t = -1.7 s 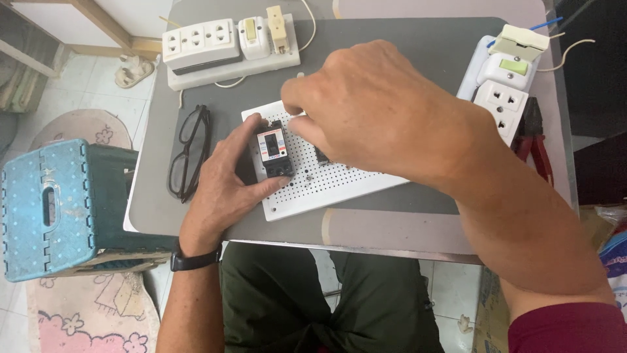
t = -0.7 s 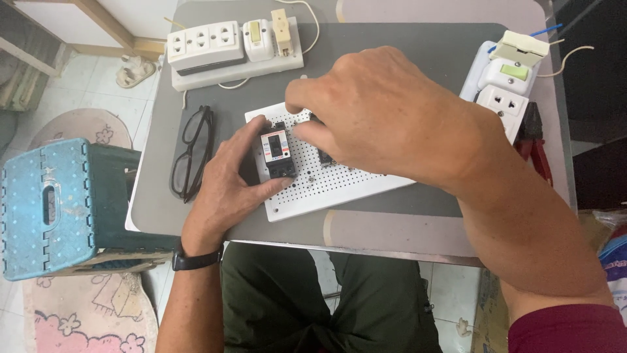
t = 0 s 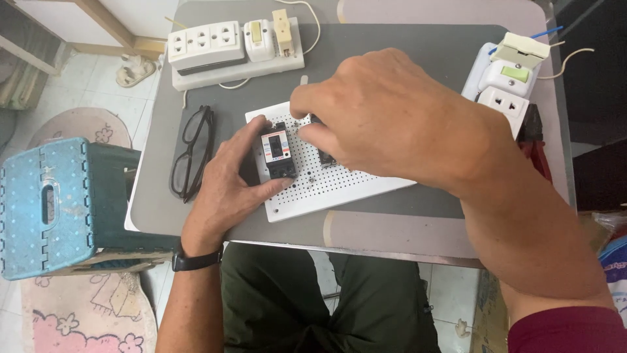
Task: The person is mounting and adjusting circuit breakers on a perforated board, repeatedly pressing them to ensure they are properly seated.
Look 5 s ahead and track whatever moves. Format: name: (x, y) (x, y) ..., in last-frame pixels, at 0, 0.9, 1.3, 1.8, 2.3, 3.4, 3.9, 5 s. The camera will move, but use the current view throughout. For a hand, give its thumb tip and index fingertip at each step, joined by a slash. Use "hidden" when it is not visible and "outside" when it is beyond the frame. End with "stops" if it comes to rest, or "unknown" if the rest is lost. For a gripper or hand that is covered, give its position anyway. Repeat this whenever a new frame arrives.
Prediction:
right hand: (317, 120)/(319, 123) (338, 136)/(282, 126) (337, 129)/(291, 129) (335, 135)/(352, 135) (349, 134)/(326, 135) (335, 138)/(279, 123) (343, 137)/(302, 135) (333, 136)/(287, 126)

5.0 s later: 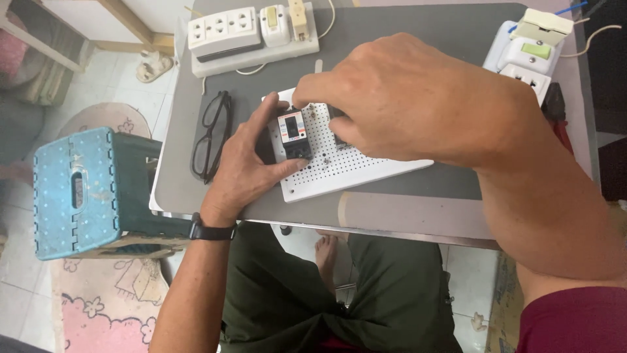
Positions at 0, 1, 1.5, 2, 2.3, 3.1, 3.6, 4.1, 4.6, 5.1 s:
blue-handled screwdriver: hidden hidden hidden hidden (343, 104) (360, 104) (359, 107) (360, 111) (365, 107) (358, 116)
right hand: (349, 110)/(304, 103) (339, 104)/(341, 104) (350, 113)/(293, 88) (349, 106)/(281, 99) (354, 110)/(287, 86) (350, 110)/(362, 106) (346, 121)/(365, 105) (367, 121)/(372, 103) (350, 125)/(388, 103) (364, 126)/(366, 109)

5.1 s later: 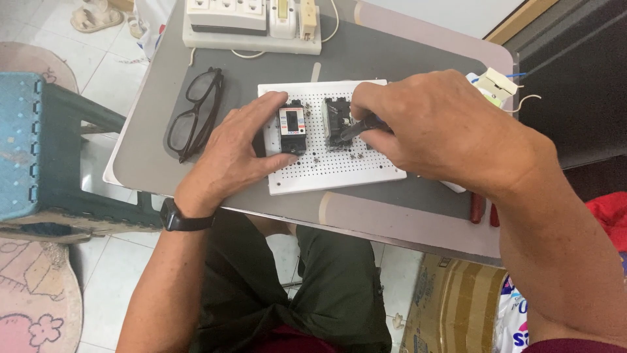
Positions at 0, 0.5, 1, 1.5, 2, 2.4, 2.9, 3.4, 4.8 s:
blue-handled screwdriver: (366, 124) (367, 119) (366, 121) (366, 122) (359, 140) (357, 140) (355, 139) (324, 123) (328, 130)
right hand: (370, 134)/(375, 119) (355, 128)/(397, 120) (362, 137)/(374, 115) (359, 135)/(389, 119) (348, 149)/(375, 138) (344, 147)/(373, 140) (338, 147)/(365, 140) (311, 127)/(320, 126) (301, 133)/(324, 125)

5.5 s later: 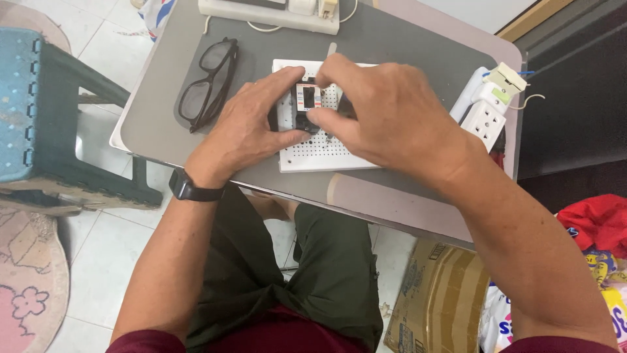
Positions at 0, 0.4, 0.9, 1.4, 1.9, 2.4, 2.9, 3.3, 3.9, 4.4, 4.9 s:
blue-handled screwdriver: (344, 106) (344, 106) (344, 106) (352, 113) (351, 107) (352, 111) (357, 107) (411, 89) (413, 97) (406, 100) (401, 95)
right hand: (319, 107)/(329, 85) (331, 90)/(338, 93) (345, 110)/(319, 85) (347, 119)/(319, 100) (341, 105)/(336, 85) (354, 119)/(321, 79) (344, 113)/(330, 74) (405, 81)/(401, 39) (404, 91)/(396, 54) (408, 101)/(382, 65) (402, 95)/(379, 60)

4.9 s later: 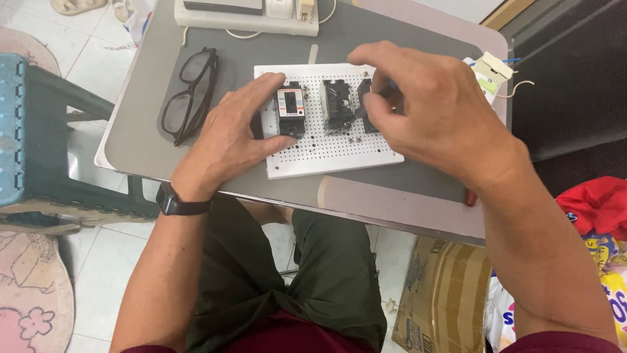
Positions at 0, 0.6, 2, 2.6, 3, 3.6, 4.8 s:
blue-handled screwdriver: (380, 96) (380, 96) (388, 91) (384, 98) (394, 85) (388, 77) (392, 76)
right hand: (381, 96)/(354, 63) (371, 87)/(363, 74) (385, 101)/(379, 94) (383, 103)/(360, 102) (396, 89)/(356, 77) (372, 81)/(361, 65) (374, 71)/(366, 66)

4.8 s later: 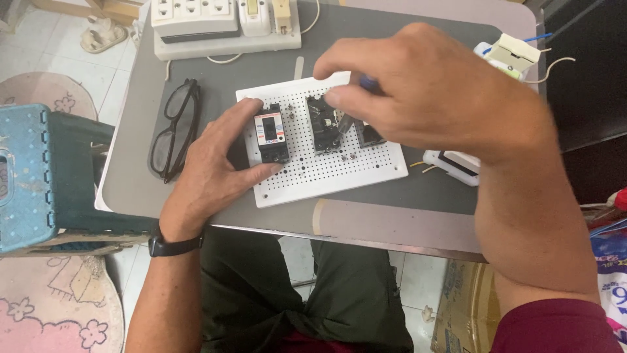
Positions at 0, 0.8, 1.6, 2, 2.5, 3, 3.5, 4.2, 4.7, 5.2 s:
blue-handled screwdriver: (361, 95) (361, 104) (363, 106) (361, 110) (358, 120) (358, 103) (362, 120) (357, 111) (364, 116) (364, 109)
left hand: (278, 170)/(257, 103) (279, 169)/(258, 102) (280, 169)/(259, 102) (281, 170)/(258, 101) (280, 175)/(250, 91) (274, 170)/(245, 91) (276, 169)/(252, 95) (277, 168)/(259, 100) stops
right hand: (337, 94)/(331, 87) (350, 102)/(346, 108) (350, 119)/(348, 92) (358, 118)/(333, 106) (349, 128)/(313, 124) (334, 108)/(326, 88) (367, 131)/(354, 129) (338, 121)/(323, 102) (366, 125)/(373, 132) (349, 121)/(365, 124)

